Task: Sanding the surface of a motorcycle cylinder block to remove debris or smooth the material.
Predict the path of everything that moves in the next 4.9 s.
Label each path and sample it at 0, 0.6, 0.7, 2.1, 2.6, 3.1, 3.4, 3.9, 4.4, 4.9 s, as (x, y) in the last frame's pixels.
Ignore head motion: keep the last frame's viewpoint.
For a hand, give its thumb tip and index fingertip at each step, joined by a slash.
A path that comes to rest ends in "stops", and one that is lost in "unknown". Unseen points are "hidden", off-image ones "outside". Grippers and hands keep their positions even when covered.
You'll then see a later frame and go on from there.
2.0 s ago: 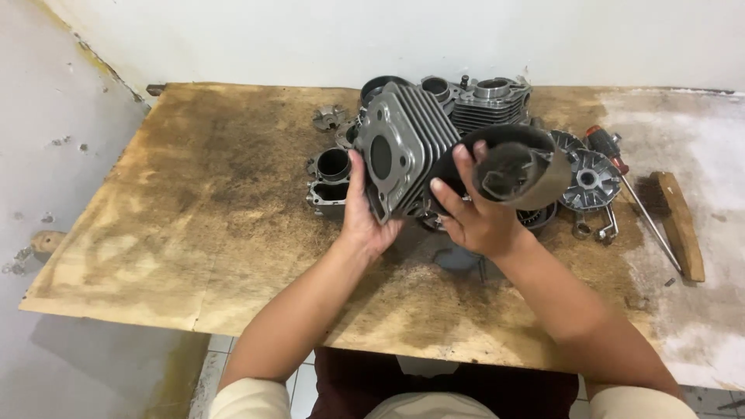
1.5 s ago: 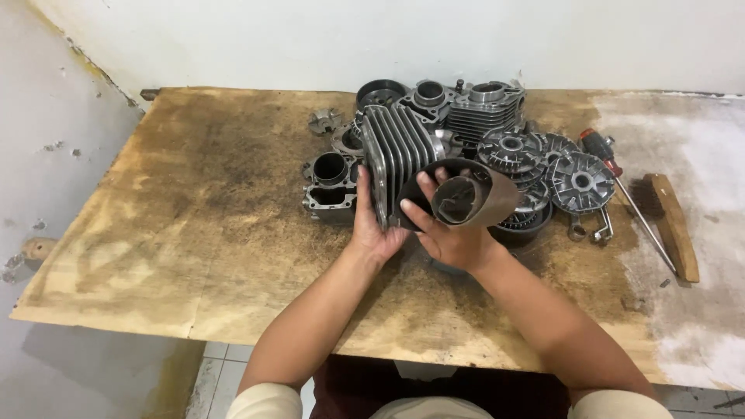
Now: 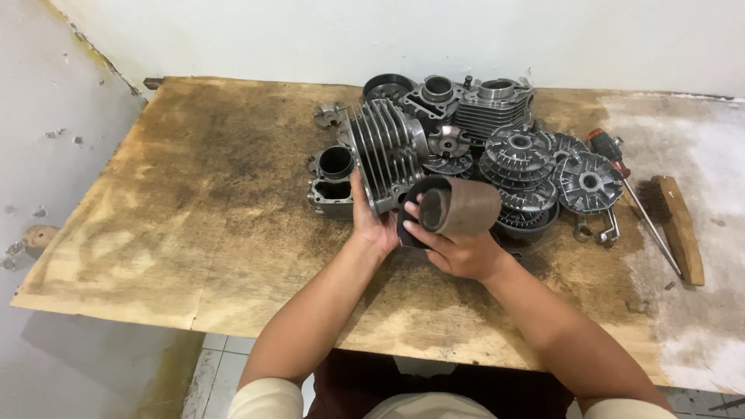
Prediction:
finned metal cylinder block: (385, 155) (392, 157) (396, 161) (409, 195) (400, 201) (394, 202) (393, 200) (402, 196) stops
roll of sandpaper: (454, 207) (458, 205) (451, 203) (510, 164) (480, 192) (471, 194) (453, 207) (475, 183) (495, 172) (477, 186)
left hand: (352, 166)/(403, 173) (361, 164)/(408, 168) (368, 161)/(413, 164) (353, 172)/(389, 173) (327, 200)/(366, 200) (312, 214)/(356, 214) (305, 221)/(353, 220) (356, 160)/(415, 168) (357, 164)/(421, 175) (348, 174)/(414, 179)
right hand: (422, 243)/(403, 221) (424, 228)/(403, 210) (414, 228)/(395, 211) (456, 219)/(446, 178) (428, 241)/(418, 210) (426, 238)/(411, 209) (412, 266)/(394, 233) (422, 229)/(421, 198) (440, 211)/(438, 177) (423, 243)/(419, 212)

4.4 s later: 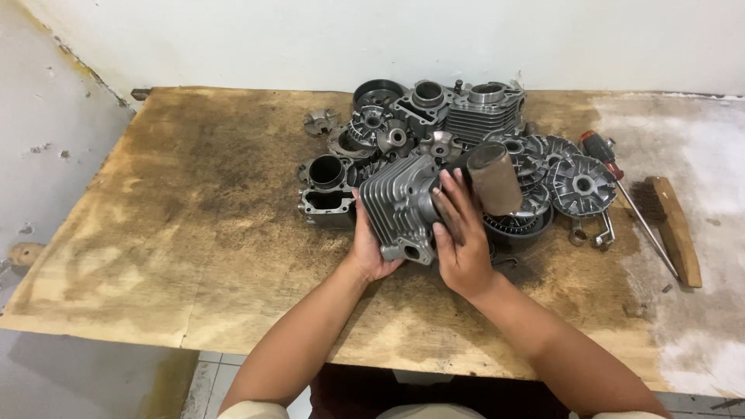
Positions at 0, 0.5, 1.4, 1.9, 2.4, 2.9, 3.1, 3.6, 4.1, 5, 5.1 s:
finned metal cylinder block: (404, 207) (400, 205) (400, 207) (401, 207) (403, 213) (411, 218) (409, 215) (410, 214) (412, 216) (421, 219) (418, 218)
roll of sandpaper: (489, 180) (472, 193) (483, 190) (481, 197) (485, 196) (522, 174) (489, 188) (487, 192) (502, 179) (498, 181) (487, 193)
left hand: (350, 175)/(415, 184) (341, 185)/(408, 187) (365, 195)/(403, 198) (364, 197)/(400, 197) (368, 202)/(404, 203) (379, 215)/(402, 209) (383, 218)/(406, 208) (389, 232)/(401, 210) (389, 234)/(401, 211) (412, 254)/(423, 185) (410, 258)/(419, 183)
right hand: (435, 221)/(431, 187) (420, 253)/(414, 222) (425, 241)/(415, 212) (426, 255)/(414, 224) (427, 258)/(414, 228) (461, 225)/(457, 190) (436, 247)/(427, 222) (436, 260)/(424, 239) (445, 253)/(431, 230) (446, 260)/(428, 233) (448, 255)/(427, 228)

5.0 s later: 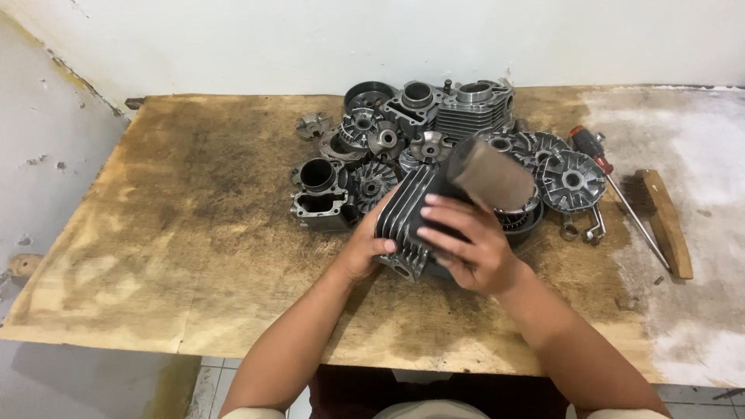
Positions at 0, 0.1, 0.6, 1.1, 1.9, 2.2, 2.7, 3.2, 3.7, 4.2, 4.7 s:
finned metal cylinder block: (411, 216) (408, 215) (397, 211) (398, 222) (374, 204) (364, 198) (377, 220) (380, 228) (382, 238) (393, 241) (377, 224)
roll of sandpaper: (484, 177) (474, 189) (453, 191) (439, 180) (479, 171) (469, 182) (464, 214) (464, 208) (494, 201) (483, 194) (477, 187)
left hand: (402, 252)/(413, 183) (400, 255)/(408, 182) (405, 270)/(390, 179) (413, 278)/(396, 185) (341, 213)/(366, 194) (307, 194)/(358, 189) (320, 197)/(373, 197) (323, 202)/(370, 204) (326, 206)/(374, 214) (342, 209)/(388, 214) (322, 198)/(372, 199)
right hand: (435, 257)/(417, 230) (437, 251)/(416, 225) (432, 258)/(405, 234) (421, 244)/(395, 222) (448, 224)/(432, 197) (441, 234)/(425, 210) (437, 267)/(417, 244) (443, 267)/(419, 244) (454, 262)/(434, 233) (462, 258)/(436, 226) (456, 238)/(438, 210)

